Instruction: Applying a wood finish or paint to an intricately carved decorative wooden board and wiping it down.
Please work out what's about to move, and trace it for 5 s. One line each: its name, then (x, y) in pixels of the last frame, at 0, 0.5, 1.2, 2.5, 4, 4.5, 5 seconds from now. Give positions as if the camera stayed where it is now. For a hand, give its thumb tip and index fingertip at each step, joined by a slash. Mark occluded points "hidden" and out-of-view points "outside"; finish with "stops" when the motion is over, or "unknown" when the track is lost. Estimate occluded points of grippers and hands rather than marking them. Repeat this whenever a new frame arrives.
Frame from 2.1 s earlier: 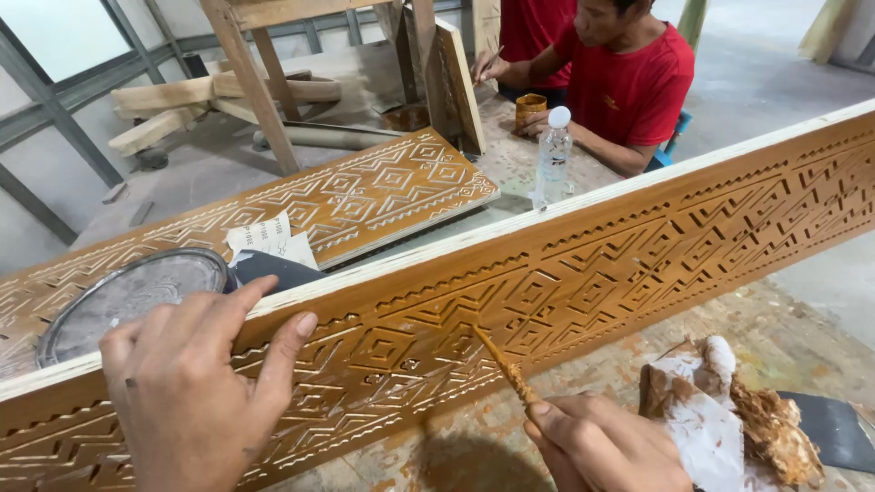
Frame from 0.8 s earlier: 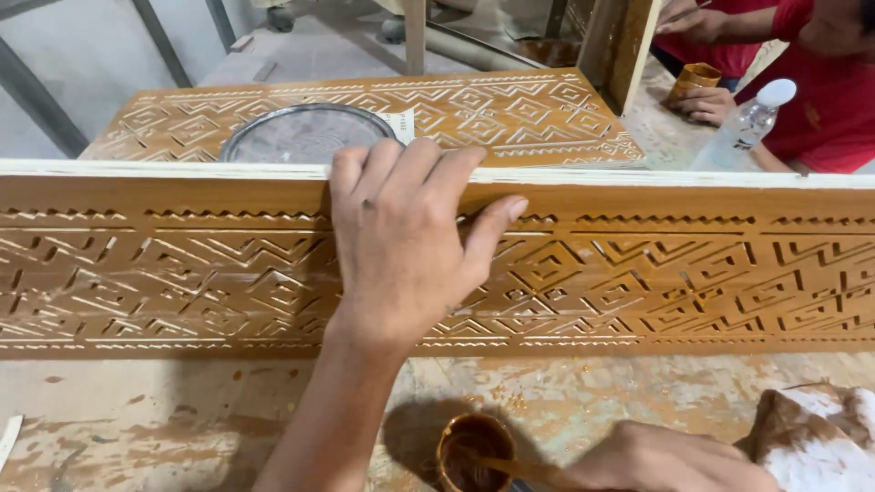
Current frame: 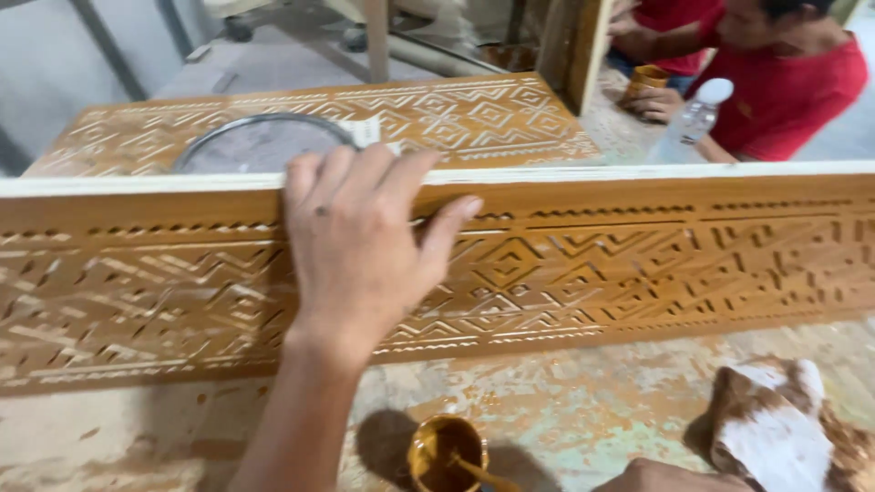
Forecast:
thin paintbrush: (489, 478) (618, 421) (665, 387) (611, 382) (536, 460) (507, 480) (563, 466)
long carved wooden board: (574, 262) (595, 264) (598, 271) (598, 271) (566, 267) (570, 265) (592, 268)
right hand: (812, 398)/(807, 401) (673, 474)/(678, 490) (660, 399)/(663, 387) (629, 410)/(634, 400) (575, 482)/(575, 463) (742, 425)/(731, 407) (679, 457)/(662, 428)

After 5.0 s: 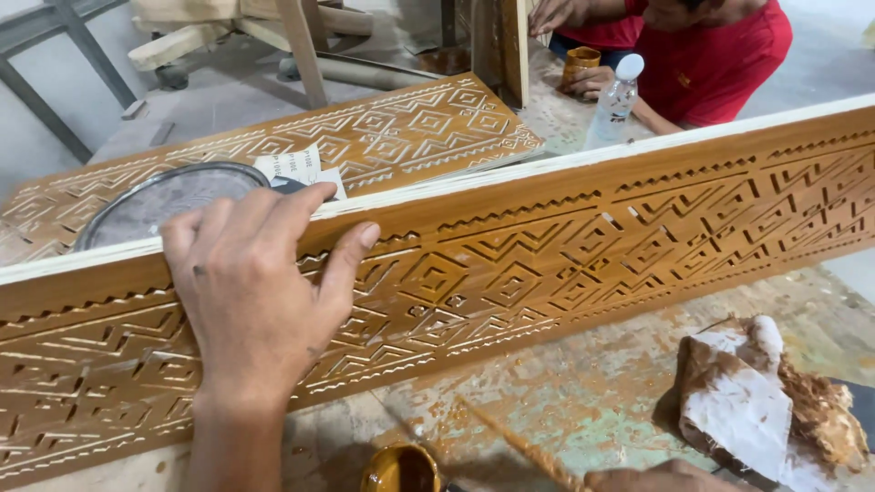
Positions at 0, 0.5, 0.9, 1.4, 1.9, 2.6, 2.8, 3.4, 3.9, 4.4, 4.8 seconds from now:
thin paintbrush: (547, 462) (580, 377) (561, 374) (556, 379) (559, 383) (565, 382) (564, 378) (559, 374) (556, 366) (580, 365) (577, 369)
right hand: (657, 433)/(637, 406) (607, 422)/(595, 398) (588, 407)/(579, 392) (589, 421)/(571, 397) (600, 431)/(570, 402) (607, 434)/(573, 405) (612, 432)/(571, 404) (613, 435)/(568, 387) (632, 460)/(571, 396) (639, 436)/(575, 383) (630, 424)/(585, 386)

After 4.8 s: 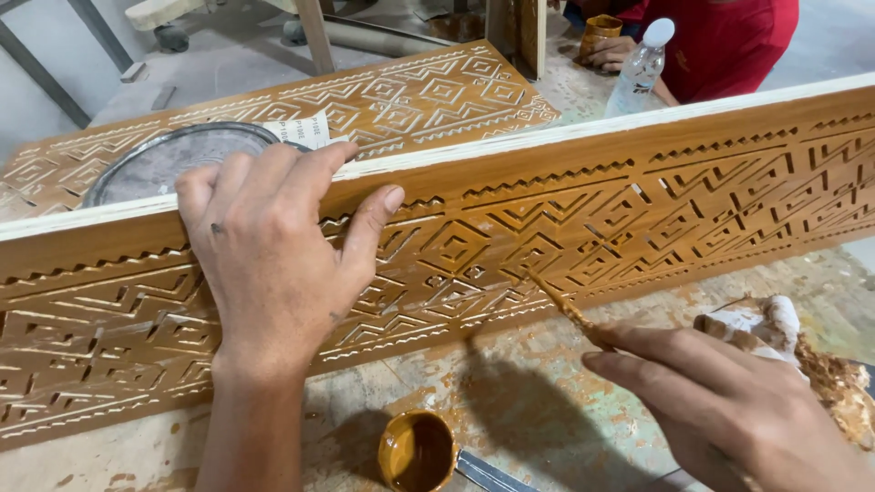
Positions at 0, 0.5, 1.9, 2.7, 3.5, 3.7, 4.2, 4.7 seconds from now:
thin paintbrush: (593, 335) (585, 345) (561, 353) (620, 345) (610, 334) (613, 354) (599, 334) (598, 349)
right hand: (645, 390)/(602, 351) (603, 367)/(596, 352) (593, 383)/(566, 360) (627, 361)/(622, 349) (621, 355)/(621, 341) (610, 351)/(617, 337) (604, 354)/(612, 339) (595, 346)/(605, 332)

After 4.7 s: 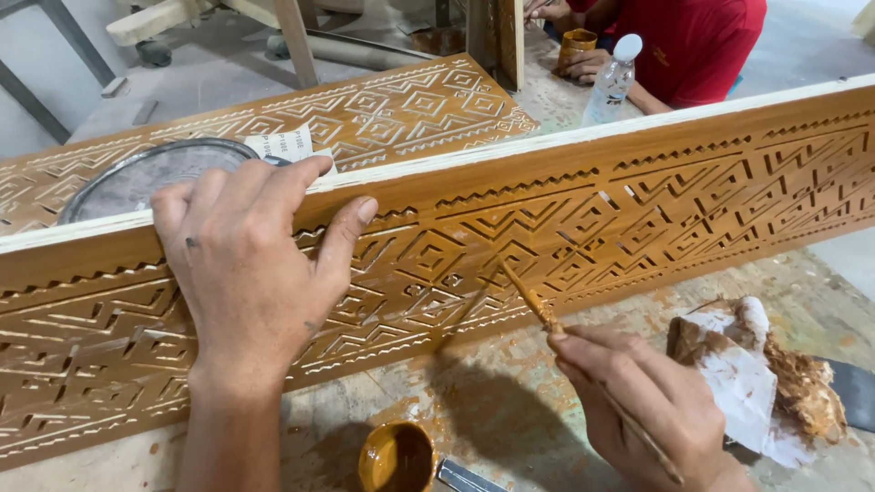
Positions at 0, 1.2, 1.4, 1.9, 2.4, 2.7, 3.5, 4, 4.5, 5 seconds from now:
thin paintbrush: (571, 350) (416, 483) stops
stained white rag: (725, 366) (725, 366) (733, 393) (824, 325) (775, 186) (664, 189) (634, 196) (617, 266) (634, 187) (414, 219)
long carved wooden board: (505, 250) (504, 249) (502, 248) (495, 251) (494, 254) (495, 254) (510, 246) (514, 254) (517, 243) (522, 241)
left hand: (369, 211)/(323, 169) (354, 205)/(312, 174) (343, 207)/(313, 175) (339, 210)/(304, 179) (358, 201)/(304, 170) (356, 203)/(304, 168) (372, 199)/(318, 177) (381, 200)/(322, 181) (373, 190)/(316, 170) (333, 174)/(316, 168)
right hand: (569, 348)/(577, 333) (667, 395)/(640, 340) (709, 353)/(712, 321) outside (738, 211)/(765, 208) (602, 230)/(607, 191) (607, 276)/(571, 263) (604, 328)/(570, 305) (612, 271)/(585, 227) (432, 291)/(377, 259)

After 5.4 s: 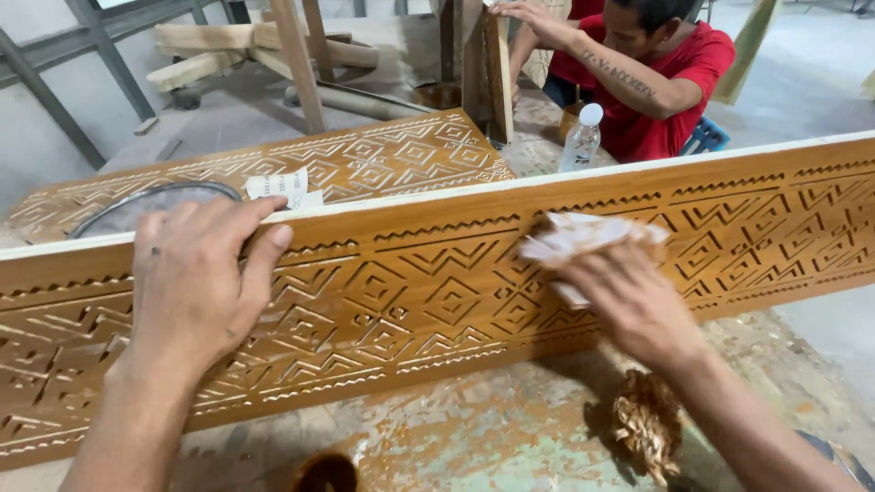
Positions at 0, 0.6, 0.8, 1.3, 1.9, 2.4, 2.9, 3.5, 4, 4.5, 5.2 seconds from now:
thin paintbrush: outside outside outside outside outside outside (376, 480) (512, 471) outside outside (539, 418)
stained white rag: (591, 243) (647, 295) (492, 313) (680, 350) (651, 410) stops
long carved wooden board: (450, 287) (467, 283) (466, 277) (490, 286) (462, 283) (411, 310) (391, 320) (418, 314) (430, 302) (470, 286) (483, 284)
left hand: (284, 236)/(280, 213) (257, 257)/(201, 238) (258, 256)/(207, 237) (291, 255)/(241, 239) (291, 232)/(232, 225) (295, 242)/(241, 224) (290, 250)/(233, 231) (302, 245)/(246, 228) (301, 248)/(250, 231) (295, 258)/(258, 235) (285, 271)/(249, 249)
right hand: (590, 312)/(565, 264) (579, 294)/(571, 286) (445, 358)/(434, 335) (646, 414)/(637, 372) outside outside (382, 483)/(391, 468) (583, 470)/(558, 458) unknown

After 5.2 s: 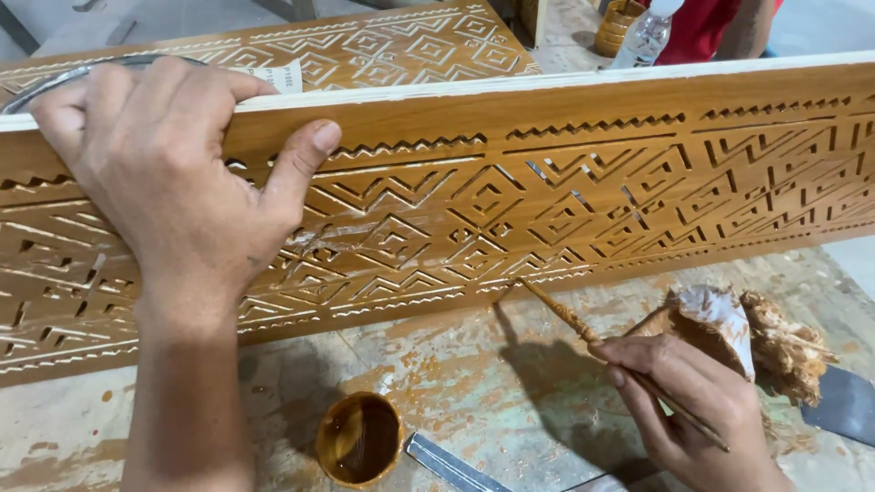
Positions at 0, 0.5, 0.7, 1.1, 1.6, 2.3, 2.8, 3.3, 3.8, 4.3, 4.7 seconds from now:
thin paintbrush: (612, 357) (607, 365) (546, 371) (607, 352) (653, 359) (648, 337) (597, 382) (636, 357) (655, 346) (554, 383) (580, 375)
left hand: (301, 162)/(248, 130) (295, 170)/(248, 140) (295, 172)/(247, 139) (294, 171)/(246, 143) (291, 173)/(236, 139) (284, 167)/(233, 139) (286, 170)/(239, 144) (286, 175)/(242, 146) (294, 172)/(247, 143) stops
right hand: (617, 373)/(609, 353) (596, 382)/(585, 362) (561, 392)/(548, 370) (602, 376)/(598, 355) (637, 351)/(640, 347) (638, 347)/(643, 346) (587, 375)/(592, 370) (632, 347)/(632, 340) (635, 337)/(638, 331) (548, 386)/(552, 375) (576, 372)/(583, 369)

